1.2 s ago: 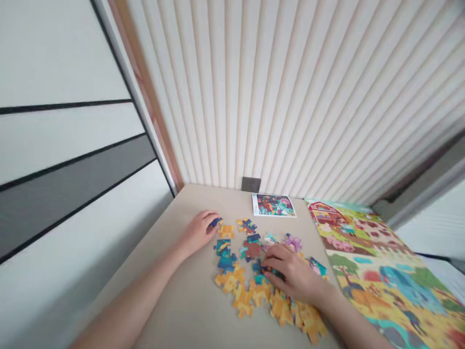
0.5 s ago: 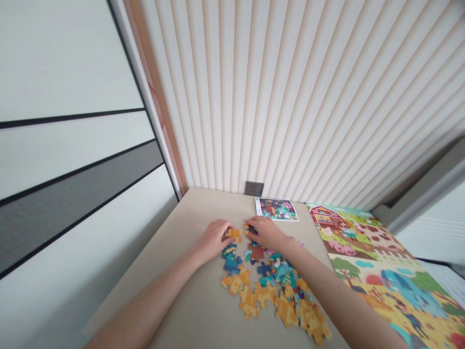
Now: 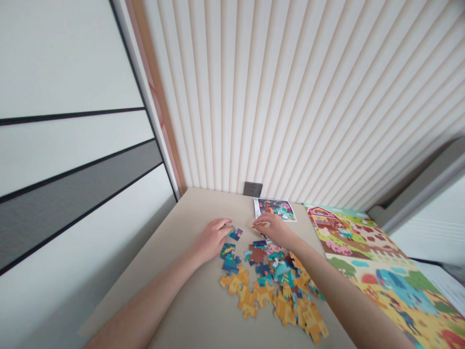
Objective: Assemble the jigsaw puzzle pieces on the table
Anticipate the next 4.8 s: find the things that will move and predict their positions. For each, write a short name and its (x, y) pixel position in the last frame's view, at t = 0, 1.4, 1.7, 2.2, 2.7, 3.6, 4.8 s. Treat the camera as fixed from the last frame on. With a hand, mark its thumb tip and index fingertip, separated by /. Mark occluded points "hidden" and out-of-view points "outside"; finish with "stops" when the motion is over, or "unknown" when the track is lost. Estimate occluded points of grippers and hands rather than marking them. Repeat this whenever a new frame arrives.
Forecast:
orange and teal puzzle piece: (258, 228) (251, 234) stops
left hand: (223, 235)/(236, 231) (229, 256)/(237, 247) (227, 286)/(235, 276) (220, 297)/(242, 289) (222, 267)/(228, 260) (238, 314)/(243, 306) (234, 274)/(239, 265)
right hand: (257, 226)/(254, 226) (277, 227)/(271, 230) (299, 264)/(291, 257) (303, 333)/(289, 309) (317, 298)/(315, 278) (317, 299)/(313, 283) (293, 332)/(285, 314)

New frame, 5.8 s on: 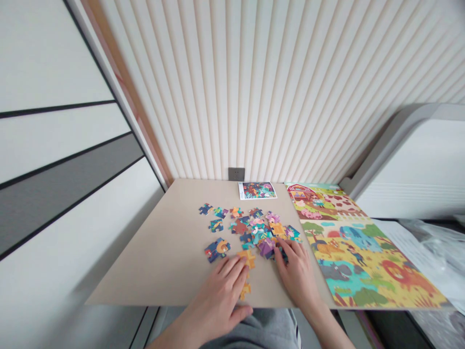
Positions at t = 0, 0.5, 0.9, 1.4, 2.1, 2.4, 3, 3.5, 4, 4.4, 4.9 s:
teal leaf puzzle piece: (246, 260) (247, 281) (248, 279) (242, 254) (233, 255) stops
left hand: (253, 314)/(253, 272) (232, 296)/(244, 290) (230, 245)/(231, 242) (235, 231)/(244, 220) (233, 248)/(241, 244) (245, 256)/(248, 232) (242, 243)/(243, 237) (238, 235)/(242, 229) (226, 222)/(232, 211) (235, 238)/(241, 223) (227, 231)/(234, 219)
right hand: (279, 250)/(277, 241) (252, 311)/(245, 279) (259, 282)/(254, 282) (252, 258)/(250, 234) (281, 232)/(277, 232) (281, 220)/(278, 223) (257, 229)/(254, 234) (255, 227)/(256, 234) (244, 232)/(239, 230) (252, 237)/(250, 237) (250, 240)/(247, 231)

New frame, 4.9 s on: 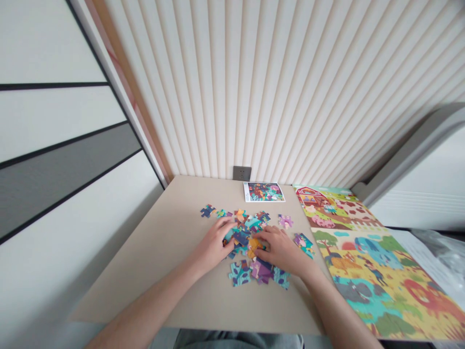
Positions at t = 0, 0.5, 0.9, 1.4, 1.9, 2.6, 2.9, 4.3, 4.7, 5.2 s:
left hand: (231, 237)/(239, 225) (234, 240)/(238, 229) (235, 240)/(237, 226) (230, 236)/(234, 220) (226, 231)/(228, 219) (222, 228)/(225, 224) (220, 231)/(224, 223) (219, 226)/(219, 218) (240, 253)/(242, 236) (240, 249)/(243, 232)
right hand: (257, 250)/(253, 239) (260, 252)/(259, 240) (260, 256)/(260, 246) (261, 251)/(260, 243) (269, 255)/(266, 244) (268, 248)/(267, 246) (272, 243)/(272, 242) (254, 253)/(247, 243) (254, 249)/(250, 245) (291, 232)/(289, 232)

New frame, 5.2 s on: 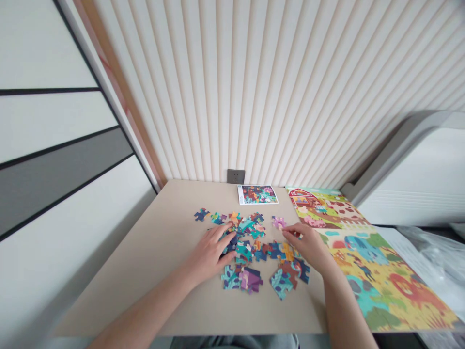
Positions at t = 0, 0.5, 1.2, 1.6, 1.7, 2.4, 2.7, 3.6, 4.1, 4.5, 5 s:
left hand: (235, 252)/(237, 235) (233, 249)/(237, 236) (232, 250)/(237, 237) (232, 249)/(237, 236) (232, 250)/(238, 236) (221, 237)/(226, 229) (226, 245)/(234, 238) (297, 327)/(285, 284) (215, 222)/(216, 220) (190, 210)/(191, 211) (199, 217)/(200, 214)
right hand: (284, 232)/(282, 233) (279, 255)/(282, 248) (276, 235)/(277, 231) (268, 244)/(265, 234) (274, 242)/(276, 242) (283, 257)/(282, 256) (279, 261)/(279, 252) (271, 249)/(267, 243) (287, 227)/(282, 231) (283, 229)/(281, 236) (281, 230)/(280, 237)

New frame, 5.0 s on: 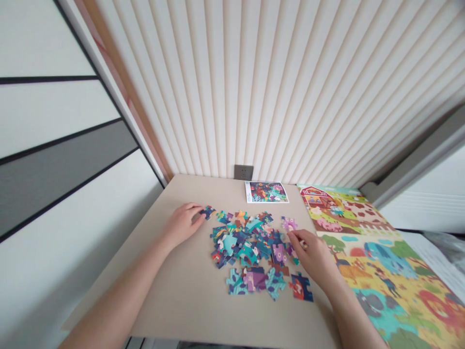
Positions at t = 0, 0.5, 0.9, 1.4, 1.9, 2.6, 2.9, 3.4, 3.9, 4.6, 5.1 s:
left hand: (204, 215)/(205, 211) (203, 216)/(207, 212) (205, 216)/(207, 211) (215, 225)/(222, 222) (223, 237)/(229, 238) (224, 237)/(231, 237) (212, 221)/(217, 218) (215, 234)/(223, 231) (218, 237)/(227, 231) (228, 262)/(233, 237) (231, 244)/(241, 234)
right hand: (293, 235)/(291, 242) (287, 238)/(284, 243) (287, 238)/(283, 242) (286, 239)/(283, 242) (283, 240)/(281, 245) (271, 223)/(268, 220) (272, 223)/(270, 222) (238, 273)/(229, 254) (246, 257)/(240, 251) (242, 269)/(237, 249) (244, 265)/(239, 250)

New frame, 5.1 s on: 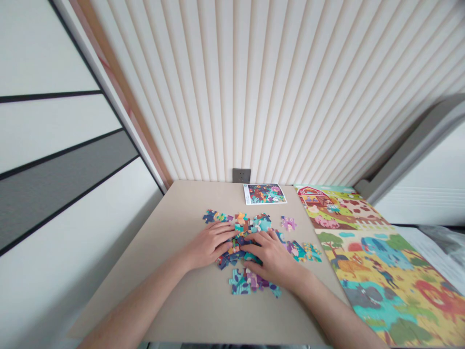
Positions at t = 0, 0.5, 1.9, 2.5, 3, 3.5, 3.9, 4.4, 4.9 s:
navy puzzle piece with orange figure: hidden hidden hidden (225, 254) (227, 257) (222, 237) (225, 233) (229, 235) (231, 246)
left hand: (232, 245)/(242, 234) (232, 240)/(242, 235) (223, 256)/(227, 240) (226, 267)/(231, 245) (220, 274)/(228, 249) (220, 252)/(220, 234) (224, 246)/(223, 231) (226, 248)/(227, 232) (226, 262)/(231, 242)
right hand: (245, 263)/(240, 250) (247, 259)/(242, 251) (260, 235)/(256, 231) (239, 268)/(233, 262) (255, 243)/(251, 232) (262, 235)/(262, 227) (263, 235)/(262, 228) (261, 236)/(260, 228) (252, 246)/(248, 235)

